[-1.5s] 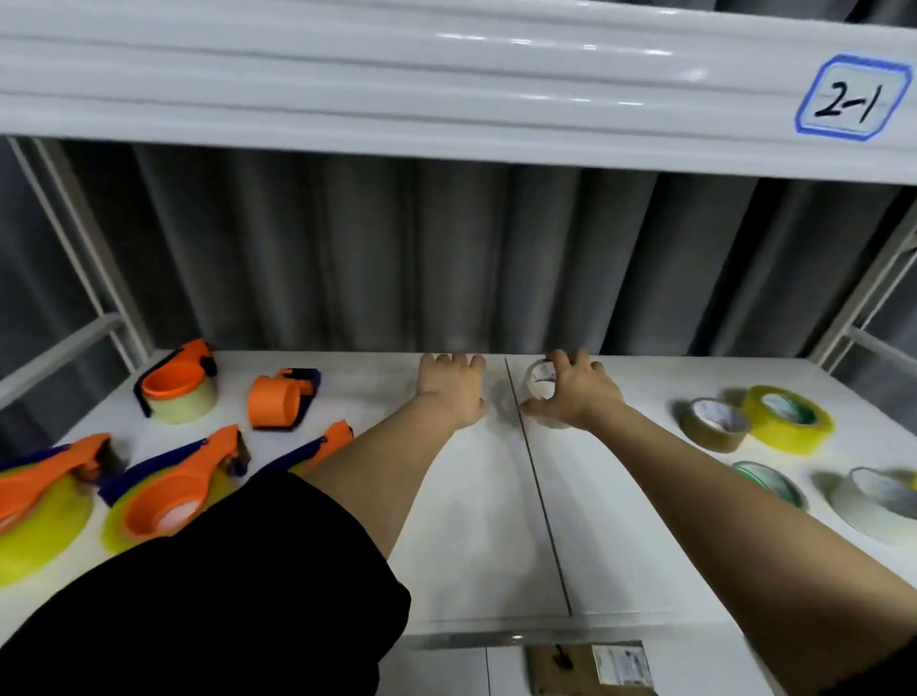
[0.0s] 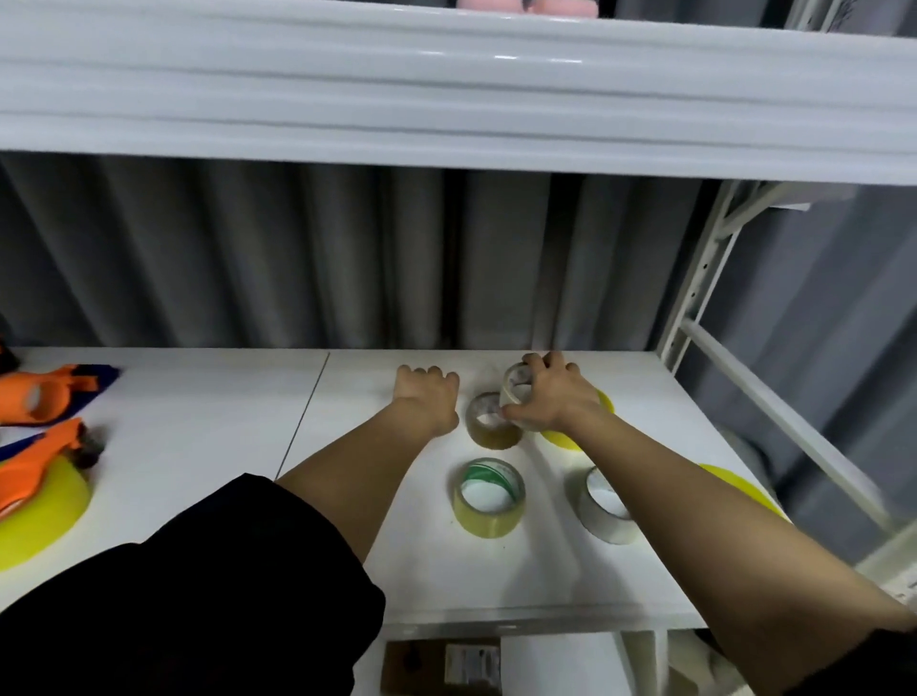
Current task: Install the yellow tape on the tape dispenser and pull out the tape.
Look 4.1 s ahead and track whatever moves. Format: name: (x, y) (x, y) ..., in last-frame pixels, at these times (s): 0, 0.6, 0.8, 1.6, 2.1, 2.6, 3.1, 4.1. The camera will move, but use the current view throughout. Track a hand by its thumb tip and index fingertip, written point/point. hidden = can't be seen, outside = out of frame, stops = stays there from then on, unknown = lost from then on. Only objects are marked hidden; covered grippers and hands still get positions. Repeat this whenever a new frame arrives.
small white tape roll: (520, 395) (588, 386) (622, 381) (648, 394) (615, 397) (581, 418) stops
yellow tape roll with green core: (576, 425) (576, 425) (576, 425) (568, 402) (584, 373) (561, 384) (566, 385) (585, 400)
left hand: (449, 401)/(443, 375) (537, 403)/(528, 382) (576, 417)/(561, 390) (608, 410)/(589, 410) (605, 368)/(595, 372) (565, 372)/(565, 378) (562, 375)/(569, 381) (587, 398)/(579, 388)
right hand: (497, 406)/(526, 358) (575, 399)/(597, 353) (615, 398)/(629, 349) (641, 408)/(656, 366) (610, 409)/(623, 368) (572, 432)/(585, 386) (571, 412)/(594, 370) (600, 400)/(583, 393)

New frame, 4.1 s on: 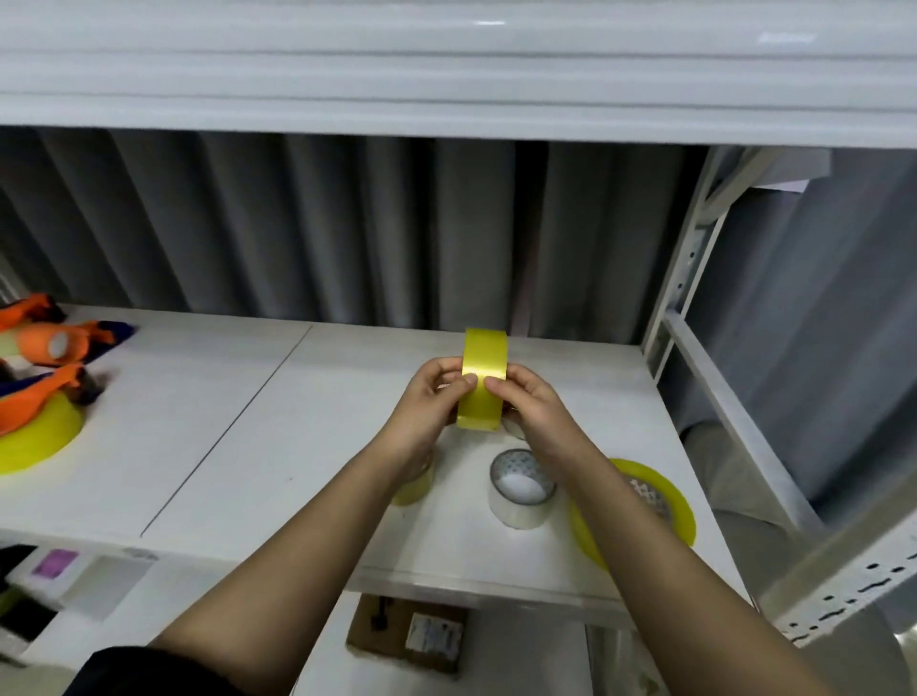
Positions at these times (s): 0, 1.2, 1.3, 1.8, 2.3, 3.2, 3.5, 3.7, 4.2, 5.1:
yellow tape roll with green core: (483, 379) (267, 370) (262, 371) (183, 353) (79, 332) (75, 320) (45, 313) (43, 315) outside outside
orange and blue tape dispenser: (69, 342) (69, 342) (69, 342) (69, 342) (69, 342) (69, 342) (62, 343) (80, 343) outside outside
left hand: (470, 375)/(472, 366) (174, 375)/(170, 360) (166, 376)/(163, 361) (88, 348)/(90, 330) (3, 327)/(8, 317) (8, 329)/(18, 344) (24, 331)/(8, 339) (31, 329)/(52, 334) outside outside
right hand: (485, 379)/(477, 372) (232, 344)/(242, 356) (229, 346)/(240, 359) (136, 326)/(153, 344) (25, 303)/(36, 317) (18, 289)/(45, 306) outside/(9, 294) outside/(14, 301) outside outside

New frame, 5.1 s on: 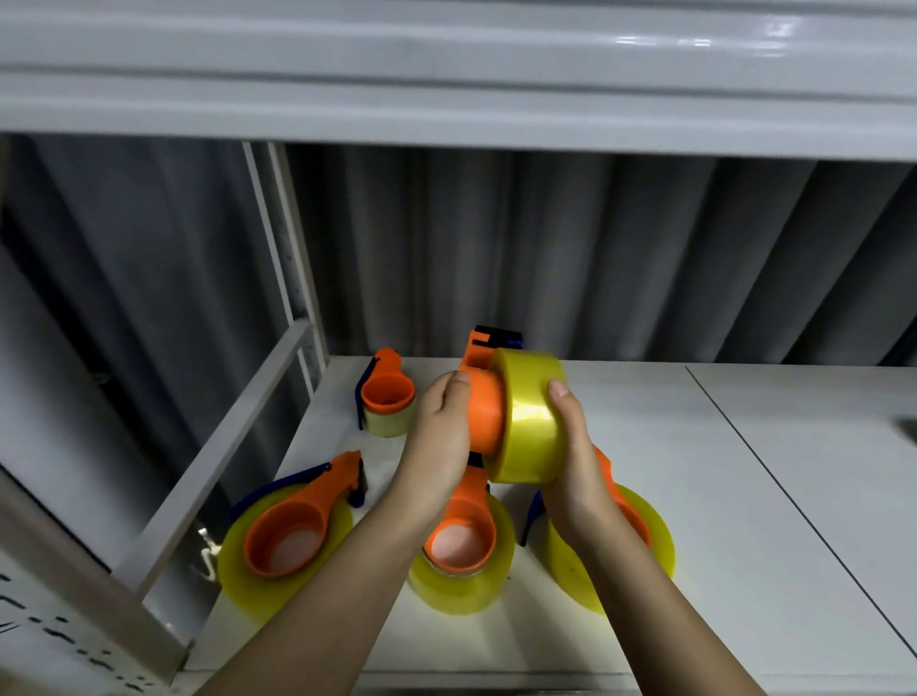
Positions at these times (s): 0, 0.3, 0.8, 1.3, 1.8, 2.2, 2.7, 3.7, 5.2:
yellow tape roll with green core: (526, 416) (497, 417) (492, 429) (467, 426) (459, 427) (461, 435) (461, 439) (458, 462) (468, 454)
orange and blue tape dispenser: (484, 390) (475, 360) (474, 368) (483, 364) (474, 356) (478, 358) (476, 365) (482, 391) (489, 381)
left hand: (460, 362)/(472, 359) (455, 377)/(481, 379) (501, 400)/(500, 374) (456, 393)/(477, 397) (459, 396)/(462, 421) (461, 409)/(460, 430) (461, 413)/(453, 442) (461, 420)/(445, 453) (489, 408)/(470, 447)
right hand: (536, 381)/(516, 370) (506, 391)/(498, 356) (501, 374)/(473, 382) (457, 434)/(491, 364) (472, 399)/(489, 374) (479, 394)/(484, 387) (494, 387)/(498, 393) (500, 381)/(476, 389) (494, 366)/(512, 376)

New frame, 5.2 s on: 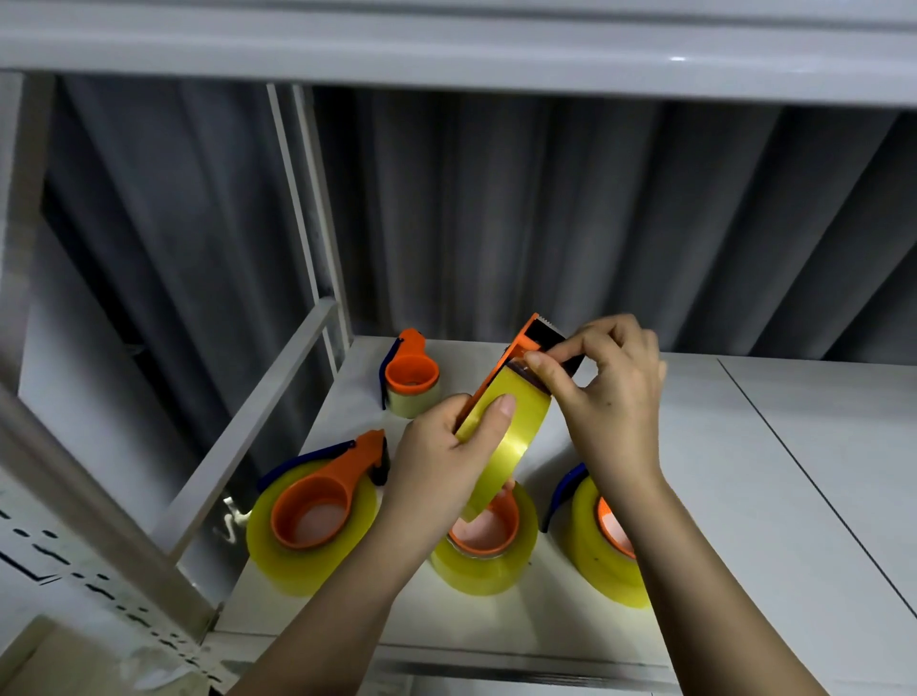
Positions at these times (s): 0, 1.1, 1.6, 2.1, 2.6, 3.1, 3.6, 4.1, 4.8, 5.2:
yellow tape roll with green core: (500, 438) (490, 457) (492, 451) (493, 450) (498, 454) (506, 456) (497, 454) (497, 454) (483, 467) (487, 467)
orange and blue tape dispenser: (521, 364) (546, 389) (542, 379) (536, 377) (532, 379) (529, 380) (522, 375) (518, 373) (519, 397) (523, 396)
left hand: (525, 391)/(500, 431) (501, 393)/(510, 449) (503, 387)/(509, 438) (503, 400)/(512, 437) (505, 415)/(503, 445) (533, 418)/(505, 449) (520, 417)/(498, 444) (517, 424)/(506, 441) (507, 419)/(489, 454) (515, 428)/(494, 452)
right hand: (528, 349)/(545, 360) (538, 352)/(570, 344) (550, 345)/(572, 354) (556, 339)/(575, 351) (558, 344)/(577, 358) (559, 359)/(568, 356) (552, 341)/(553, 345) (546, 331)/(553, 339) (537, 350)/(551, 355) (534, 352)/(552, 362)

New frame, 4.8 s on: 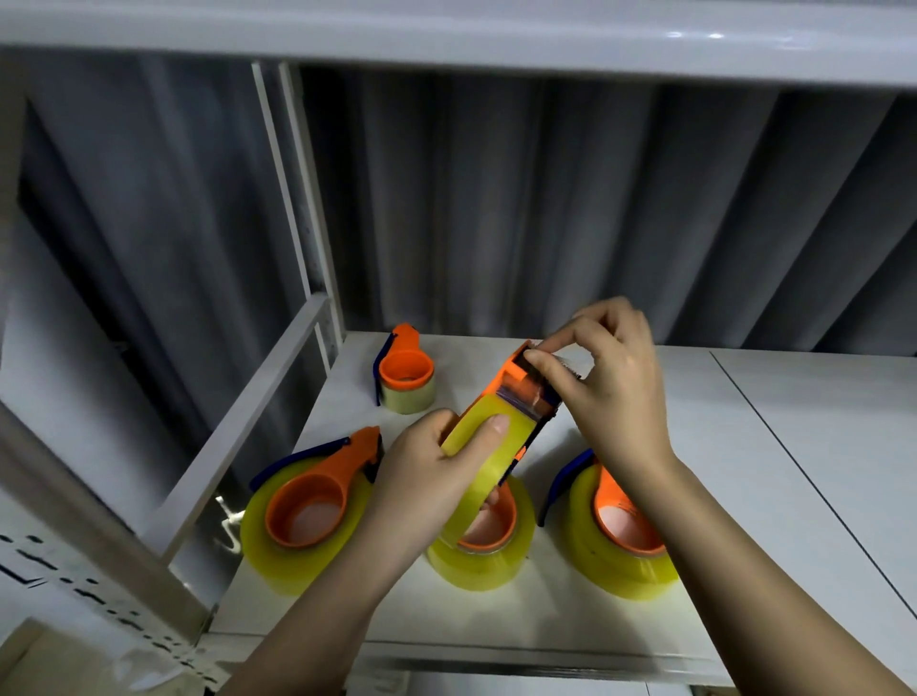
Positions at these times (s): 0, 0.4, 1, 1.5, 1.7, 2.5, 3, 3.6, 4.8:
yellow tape roll with green core: (481, 464) (485, 464) (474, 476) (470, 483) (473, 482) (479, 476) (478, 480) (476, 482) (466, 476)
left hand: (505, 414)/(486, 450) (513, 424)/(492, 448) (510, 429)/(502, 453) (505, 416)/(507, 461) (506, 418)/(509, 453) (513, 417)/(519, 454) (501, 401)/(511, 445) (507, 420)/(518, 446) (490, 428)/(500, 451)
right hand: (534, 345)/(548, 349) (531, 347)/(550, 357) (531, 356)/(544, 361) (533, 347)/(546, 355) (532, 343)/(548, 351) (523, 334)/(563, 331) (524, 338)/(557, 338) (522, 319)/(552, 329) (533, 298)/(548, 314)

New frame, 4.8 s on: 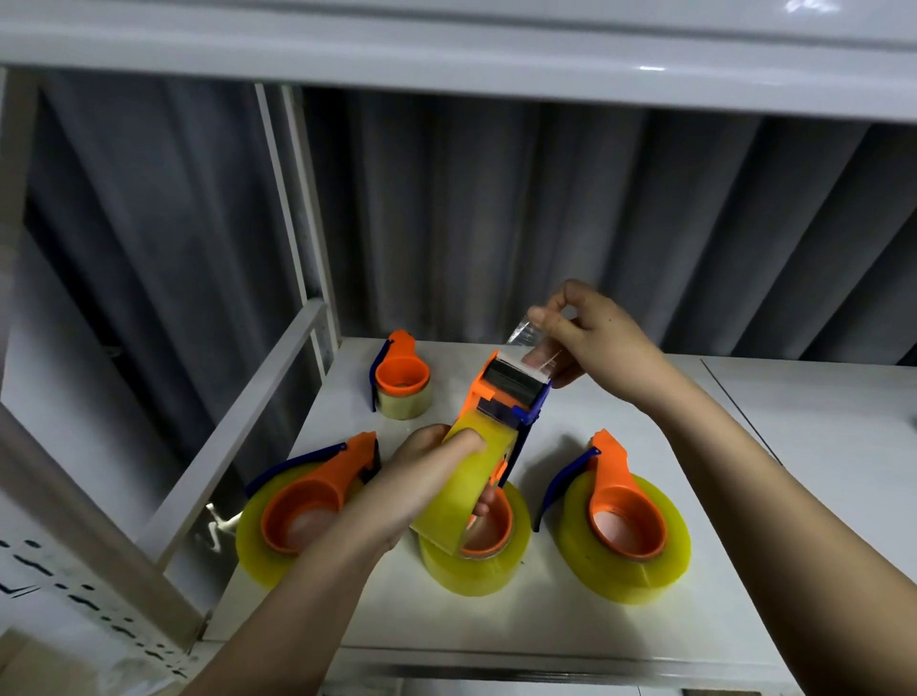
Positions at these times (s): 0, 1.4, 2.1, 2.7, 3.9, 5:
yellow tape roll with green core: (463, 481) (523, 588) (533, 585) stops
orange and blue tape dispenser: (503, 405) (565, 508) stops
left hand: (487, 433)/(497, 456) (551, 527)/(557, 553) (571, 454)/(550, 457) (589, 428)/(592, 442) (578, 412)/(581, 421) (590, 432)/(592, 440)
right hand: (530, 306)/(544, 322) (603, 415)/(618, 431) (596, 418)/(609, 432) (592, 416)/(599, 431) (593, 422)/(593, 434) (606, 413)/(608, 435)

